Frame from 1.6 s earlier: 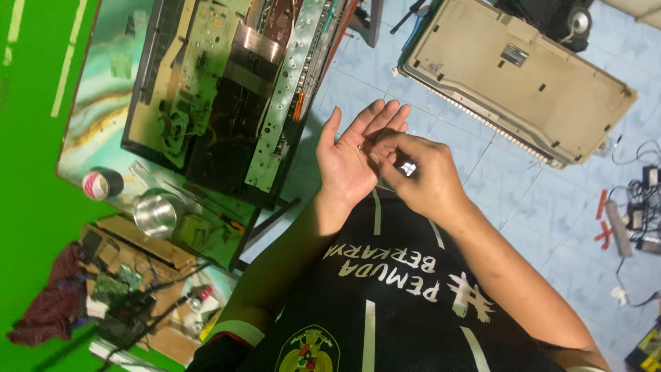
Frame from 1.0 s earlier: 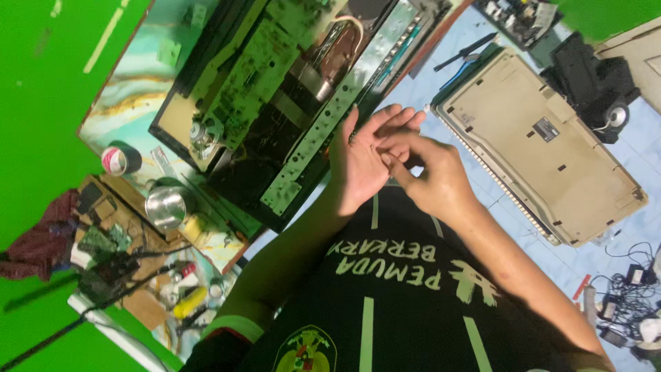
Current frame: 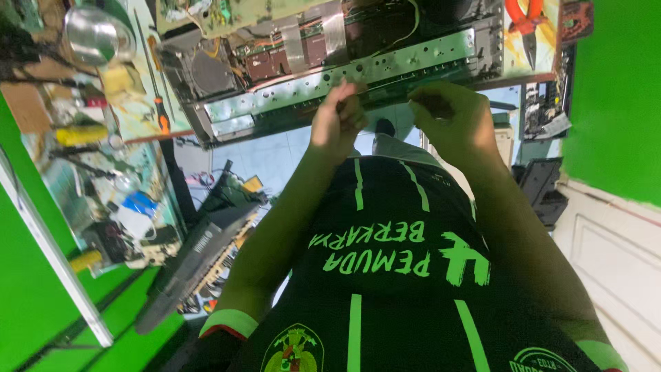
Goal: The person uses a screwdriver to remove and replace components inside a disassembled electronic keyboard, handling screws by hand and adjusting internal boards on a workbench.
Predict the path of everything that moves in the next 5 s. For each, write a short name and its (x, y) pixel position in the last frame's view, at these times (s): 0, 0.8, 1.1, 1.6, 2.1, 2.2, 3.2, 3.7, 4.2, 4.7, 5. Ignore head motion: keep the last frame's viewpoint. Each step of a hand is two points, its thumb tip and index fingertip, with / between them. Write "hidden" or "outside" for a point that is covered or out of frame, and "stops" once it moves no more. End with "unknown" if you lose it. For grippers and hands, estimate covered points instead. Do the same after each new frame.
left hand: (342, 79)/(362, 88) (377, 78)/(372, 66) (386, 80)/(376, 64) (390, 74)/(382, 60) (390, 73)/(383, 50) (390, 74)/(384, 51) (389, 74)/(384, 57) stops
right hand: (415, 109)/(415, 94) (393, 72)/(389, 64) (393, 73)/(390, 61) (396, 77)/(396, 66) stops

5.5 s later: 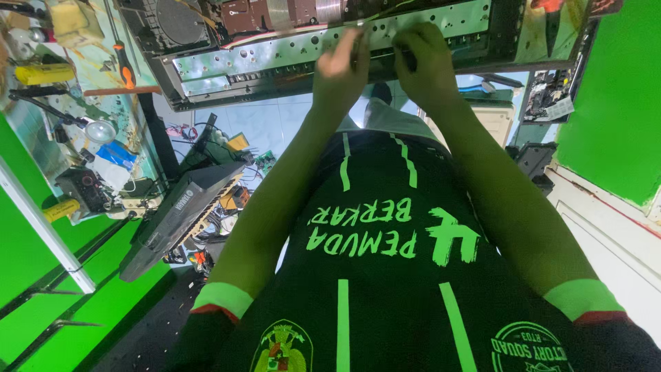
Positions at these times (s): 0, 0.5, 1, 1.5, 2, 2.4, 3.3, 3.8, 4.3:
left hand: (367, 41)/(366, 35) (319, 40)/(361, 37) (318, 45)/(379, 34) (326, 45)/(368, 38) (380, 41)/(372, 27) (385, 46)/(373, 27) (387, 47)/(374, 28) (388, 40)/(376, 22) (389, 39)/(377, 24)
right hand: (397, 53)/(398, 38) (361, 86)/(362, 71) (354, 91)/(352, 83) (365, 89)/(362, 78) (403, 45)/(406, 39) (398, 45)/(400, 37) (400, 38)/(400, 32) stops

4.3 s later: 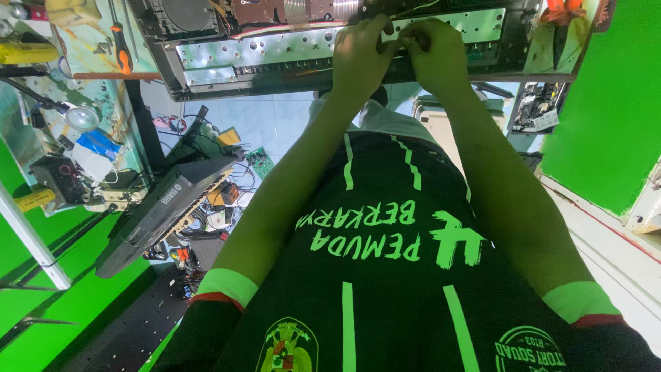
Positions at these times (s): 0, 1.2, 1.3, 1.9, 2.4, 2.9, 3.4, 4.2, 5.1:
long screwdriver with translucent orange handle: (316, 73) (316, 73) (316, 73) (316, 73) (324, 66) (408, 6) (499, 40) (494, 37) (470, 31)
left hand: (399, 41)/(389, 25) (390, 48)/(387, 25) (381, 51)/(380, 32) (350, 70)/(359, 54) (365, 74)/(374, 60) (394, 58)/(402, 40) (390, 49)/(385, 26) (398, 36)/(388, 23) (395, 40)/(388, 25)
right hand: (406, 37)/(405, 34) (419, 36)/(418, 27) (417, 46)/(418, 35) (400, 59)/(402, 52) (425, 55)/(414, 42) (403, 65)/(399, 61) (412, 39)/(410, 32) (409, 37)/(405, 30) (406, 36)/(399, 32)

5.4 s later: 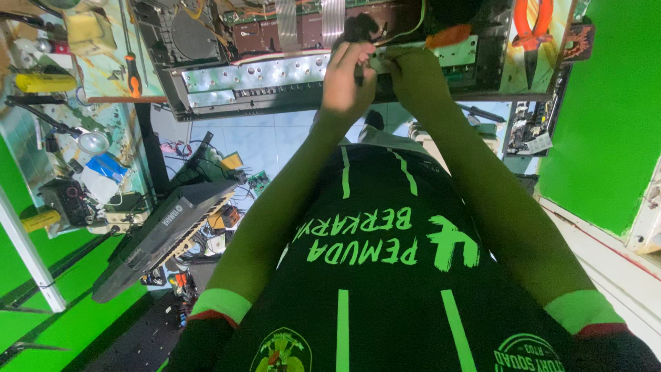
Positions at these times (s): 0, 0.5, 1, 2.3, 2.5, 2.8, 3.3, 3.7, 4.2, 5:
long screwdriver with translucent orange handle: (426, 43) (405, 64) (398, 56) (395, 54) (394, 54) (396, 53) (394, 64) (389, 82) (394, 64) (397, 65)
left hand: (367, 68)/(372, 51) (401, 74)/(410, 65) (405, 64)/(416, 44) (410, 63)/(417, 42) (410, 64)/(415, 41) (411, 61)/(419, 38) (384, 74)/(394, 71) (385, 89)/(394, 68) (389, 74)/(405, 53) (384, 83)/(397, 72)
right hand: (388, 61)/(386, 61) (391, 70)/(390, 74) (389, 71)/(391, 64) (390, 57)/(391, 52) (392, 57)/(389, 46) (392, 68)/(393, 58) (408, 72)/(403, 43) (394, 84)/(391, 52) (398, 69)/(390, 45) (395, 79)/(397, 50)

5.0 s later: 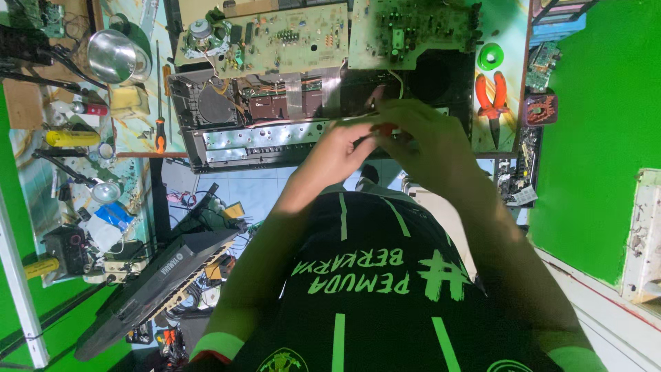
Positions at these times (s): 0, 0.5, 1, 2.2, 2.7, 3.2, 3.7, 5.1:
left hand: (374, 142)/(385, 134) (377, 141)/(385, 132) (377, 148)/(381, 127) (373, 143)/(375, 118) (376, 140)/(381, 130) (376, 143)/(384, 132) (375, 135)/(380, 125) (378, 133)/(383, 121)

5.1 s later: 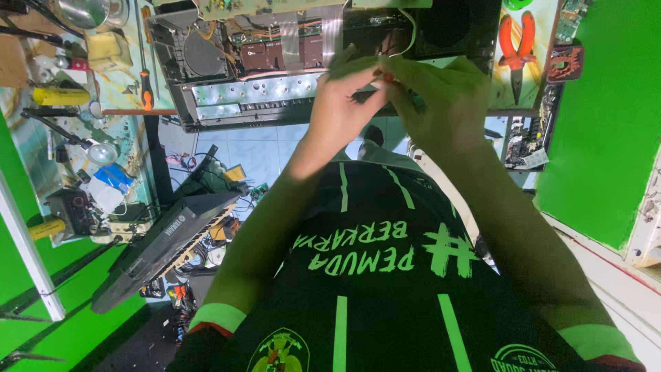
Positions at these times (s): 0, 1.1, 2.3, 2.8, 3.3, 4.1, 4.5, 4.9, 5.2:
long screwdriver with translucent orange handle: (382, 77) (388, 65) (388, 65) (391, 64) (324, 44) (350, 114) (328, 76) (334, 95) (329, 105)
left hand: (384, 86)/(390, 72) (382, 80)/(392, 61) (384, 83)/(387, 76) (381, 82)/(385, 70) (346, 55)/(354, 42) (371, 90)/(371, 86) (340, 74)/(342, 65) (291, 84)/(284, 75) (317, 106)/(314, 96)
right hand: (385, 80)/(387, 66) (396, 75)/(399, 62) (396, 66)/(398, 55) (391, 65)/(398, 63) (406, 78)/(413, 58) (387, 95)/(389, 84) (370, 111)/(373, 100) (386, 100)/(380, 92) (395, 96)/(386, 83)

